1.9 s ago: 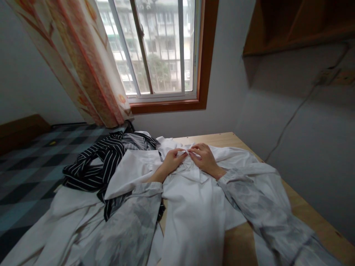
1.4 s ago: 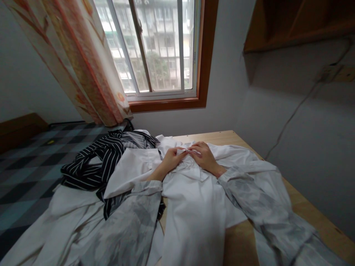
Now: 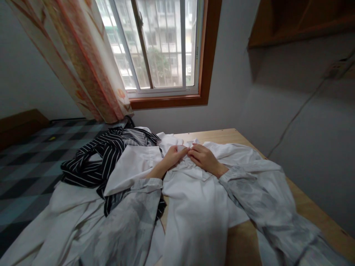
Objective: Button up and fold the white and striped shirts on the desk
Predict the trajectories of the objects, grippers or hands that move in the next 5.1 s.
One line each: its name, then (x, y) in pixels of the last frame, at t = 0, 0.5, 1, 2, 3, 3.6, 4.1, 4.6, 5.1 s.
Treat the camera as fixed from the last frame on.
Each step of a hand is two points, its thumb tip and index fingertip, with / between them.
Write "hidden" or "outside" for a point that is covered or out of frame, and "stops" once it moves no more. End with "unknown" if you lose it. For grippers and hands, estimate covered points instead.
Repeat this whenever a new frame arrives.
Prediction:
left hand: (190, 149)/(186, 155) (190, 147)/(188, 152) (192, 149)/(189, 152) (178, 139)/(177, 144) (195, 161)/(190, 159) (193, 155)/(191, 156) (195, 155)/(194, 154) (194, 153)/(193, 154) (194, 151)/(193, 156)
right hand: (189, 156)/(187, 159) (189, 152)/(193, 154) (190, 152)/(193, 157) (197, 153)/(194, 151) (193, 153)/(195, 155) (192, 152)/(192, 153) (195, 150)/(194, 152) (193, 152)/(193, 152) (192, 152)/(194, 152)

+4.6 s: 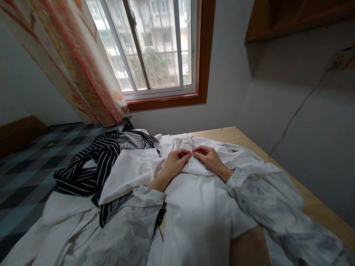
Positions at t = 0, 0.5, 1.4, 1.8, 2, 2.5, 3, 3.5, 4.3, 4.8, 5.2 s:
left hand: (193, 155)/(193, 155) (193, 153)/(193, 157) (192, 153)/(190, 158) (190, 152)/(189, 159) (191, 152)/(190, 159) (196, 156)/(192, 160) (185, 145)/(185, 149) (192, 164)/(184, 156) (203, 171)/(201, 168) (201, 163)/(199, 164) (202, 165)/(200, 168)
right hand: (193, 154)/(193, 153) (192, 153)/(193, 154) (193, 153)/(193, 154) (192, 153)/(192, 154) (192, 152)/(193, 154) (192, 150)/(195, 152) (197, 156)/(201, 159) (198, 149)/(199, 151) (206, 162)/(206, 163) (198, 153)/(201, 154) (199, 161)/(199, 162)

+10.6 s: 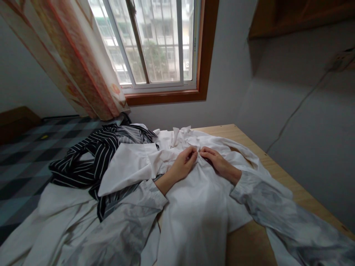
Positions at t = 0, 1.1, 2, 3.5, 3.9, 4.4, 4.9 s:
white button-up shirt: (199, 171) (199, 171) (199, 172) (198, 169) (202, 156) (200, 149) (200, 149)
left hand: (198, 154)/(196, 158) (198, 158)/(196, 159) (198, 158)/(195, 159) (157, 162)/(152, 159) (143, 133)/(138, 135) (178, 149)/(179, 140) (175, 167)/(178, 166)

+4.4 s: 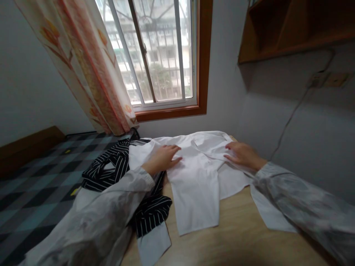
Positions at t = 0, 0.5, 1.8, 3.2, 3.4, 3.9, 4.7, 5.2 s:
left hand: (181, 159)/(182, 151) (179, 174)/(181, 174) (205, 166)/(205, 166) (204, 162)/(205, 164) (204, 162)/(204, 165) (205, 162)/(205, 163) (207, 163)/(206, 165) (205, 160)/(203, 163)
right hand: (225, 155)/(225, 148) (218, 157)/(218, 158) (208, 164)/(206, 163) (208, 161)/(207, 162) (205, 163)/(206, 163) stops

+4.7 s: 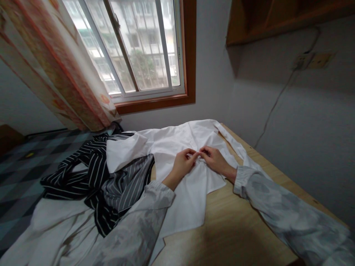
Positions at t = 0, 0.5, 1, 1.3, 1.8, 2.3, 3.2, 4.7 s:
left hand: (199, 153)/(197, 156) (196, 151)/(194, 154) (199, 158)/(196, 154) (191, 158)/(190, 154) (202, 171)/(199, 172) (202, 159)/(198, 160) (204, 162)/(199, 166) (202, 162)/(200, 165)
right hand: (198, 153)/(198, 155) (198, 153)/(197, 155) (211, 166)/(208, 160) (211, 156)/(213, 154) (213, 154)/(212, 156) (209, 151)/(210, 154) (205, 160)/(202, 161) (204, 163)/(202, 160)

